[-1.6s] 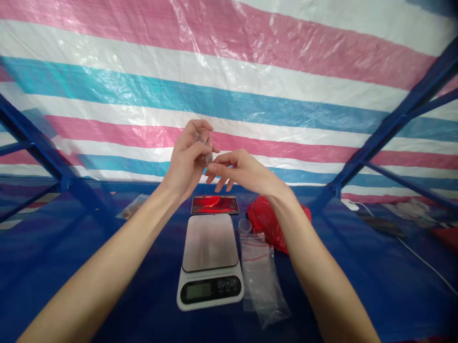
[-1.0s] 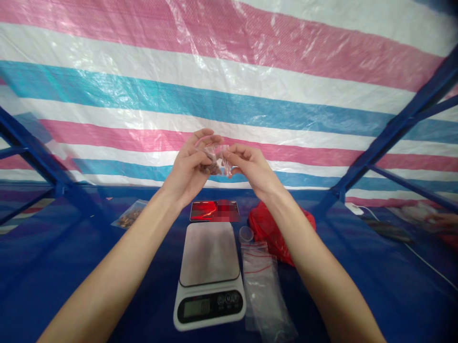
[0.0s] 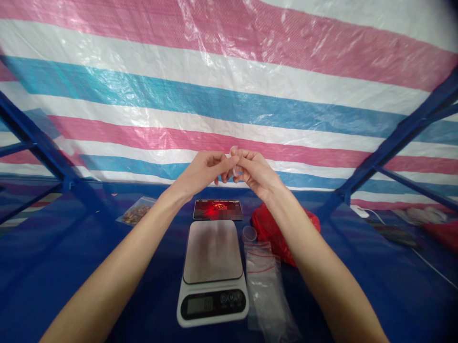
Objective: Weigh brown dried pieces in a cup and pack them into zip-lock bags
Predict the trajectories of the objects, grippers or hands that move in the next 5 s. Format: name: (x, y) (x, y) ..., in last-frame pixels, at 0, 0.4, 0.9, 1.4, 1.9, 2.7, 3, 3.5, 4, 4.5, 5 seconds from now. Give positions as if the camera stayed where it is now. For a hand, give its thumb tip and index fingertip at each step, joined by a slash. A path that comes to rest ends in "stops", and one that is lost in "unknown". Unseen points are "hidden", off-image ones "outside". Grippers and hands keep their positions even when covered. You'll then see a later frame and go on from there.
small clear zip-lock bag: (230, 164) (227, 179) (226, 182) (227, 183) (225, 183) (220, 181) (225, 177) (319, 193) (306, 201) (295, 204) (295, 202)
left hand: (241, 157)/(231, 176) (243, 174)/(234, 184) (242, 177)/(234, 190) (239, 182)/(235, 190) (228, 176)/(226, 190) (218, 181)/(212, 192) (225, 175)/(227, 190) (221, 204)/(202, 226) (171, 198)/(157, 216) (175, 202)/(165, 220) (167, 199)/(160, 216)
right hand: (225, 151)/(234, 164) (216, 166)/(231, 174) (215, 169)/(228, 179) (222, 166)/(227, 181) (217, 172)/(224, 177) (221, 177)/(232, 176) (240, 166)/(231, 184) (329, 187)/(327, 196) (296, 196)/(301, 196) (292, 202)/(296, 209) (295, 194)/(296, 200)

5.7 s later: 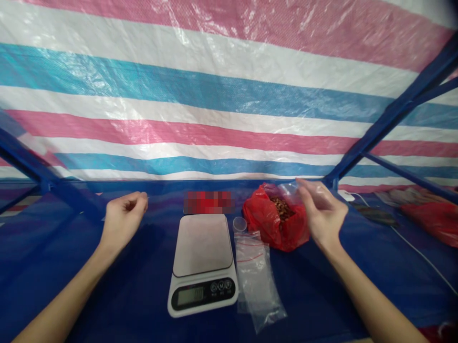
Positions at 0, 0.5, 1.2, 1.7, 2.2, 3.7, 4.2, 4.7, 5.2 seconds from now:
small clear zip-lock bag: (292, 191) (249, 246) (244, 245) (244, 251) (247, 249) stops
small clear zip-lock bag: (120, 209) (121, 208) (158, 202) (164, 205) (160, 205) (197, 181) (204, 184) (194, 202) (206, 210)
left hand: (151, 196)/(142, 214) (154, 207)/(152, 192) (157, 209)/(161, 198) (164, 210)/(166, 199) (158, 213)/(167, 211) (216, 172)/(220, 136) (220, 161)/(199, 181) (215, 178)/(210, 194) (212, 193)/(218, 198)
right hand: (300, 189)/(297, 183) (258, 261)/(256, 273) (238, 313)/(240, 282) (248, 289)/(258, 276) (254, 242)/(251, 245) (215, 171)/(213, 172) (206, 170)/(212, 172) (186, 189)/(189, 187) (192, 189)/(204, 193)

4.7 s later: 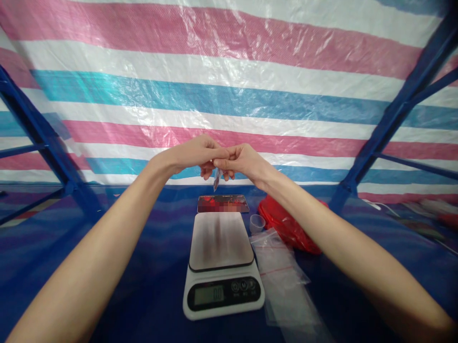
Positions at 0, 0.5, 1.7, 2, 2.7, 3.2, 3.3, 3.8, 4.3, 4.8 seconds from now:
small clear zip-lock bag: (217, 174) (226, 184) (218, 176) (219, 180) (215, 163) (271, 158) (282, 157) (303, 183) (301, 192) (304, 182)
left hand: (234, 159)/(229, 177) (232, 171)/(236, 181) (212, 180)/(201, 187) (208, 178)/(199, 182) (209, 159)/(194, 165) (214, 138)/(211, 158) (209, 154)/(205, 176) (167, 190)/(162, 212) stops
right hand: (209, 164)/(209, 169) (214, 165)/(222, 178) (219, 172)/(233, 178) (218, 175)/(219, 167) (217, 161)/(216, 164) unknown

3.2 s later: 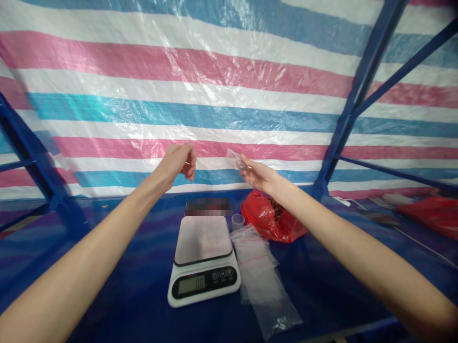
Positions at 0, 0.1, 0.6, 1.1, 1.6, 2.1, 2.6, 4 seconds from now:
small clear zip-lock bag: (249, 164) (258, 162) (278, 184) (277, 192) (279, 184) (283, 183) (245, 242) (248, 242)
left hand: (195, 148)/(192, 166) (192, 162)/(188, 181) (155, 196)/(150, 217) (155, 196)/(151, 220) (152, 197)/(149, 220) (150, 197)/(149, 218) (151, 196)/(147, 220) (157, 205)/(145, 233)

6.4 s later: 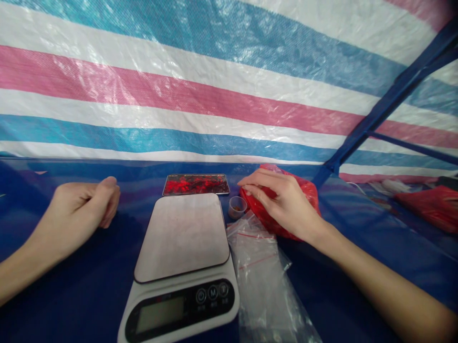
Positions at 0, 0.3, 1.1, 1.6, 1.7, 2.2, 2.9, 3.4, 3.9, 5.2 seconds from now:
right hand: (246, 187)/(237, 187) (247, 208)/(244, 208) (247, 203)/(251, 215) (237, 236)/(251, 244) (236, 233)/(251, 238) (233, 228)/(233, 231) (243, 200)/(257, 210) (245, 207)/(250, 213) (283, 312)/(299, 313) (272, 177)/(269, 177)

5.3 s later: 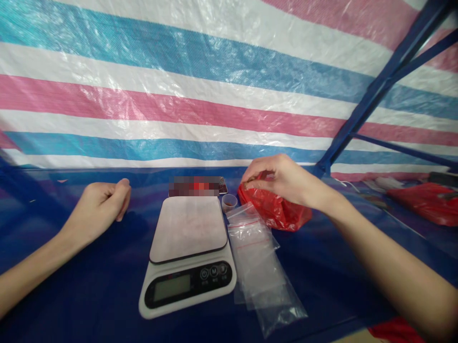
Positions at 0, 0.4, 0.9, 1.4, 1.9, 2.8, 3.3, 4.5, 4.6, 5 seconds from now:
pinch of brown dried pieces: (242, 184) (229, 198) (229, 203) (229, 203) (229, 203) hidden hidden hidden hidden hidden
pinch of brown dried pieces: hidden hidden hidden hidden (264, 169) (229, 199) (230, 202) stops
right hand: (246, 184)/(244, 187) (232, 198)/(228, 203) (245, 182)/(236, 180) (271, 185)/(270, 188) (261, 171)/(257, 171) (230, 199)/(225, 202) (230, 191)/(225, 192) (242, 222)/(250, 220) (244, 222)/(249, 219) (235, 216)/(239, 218)

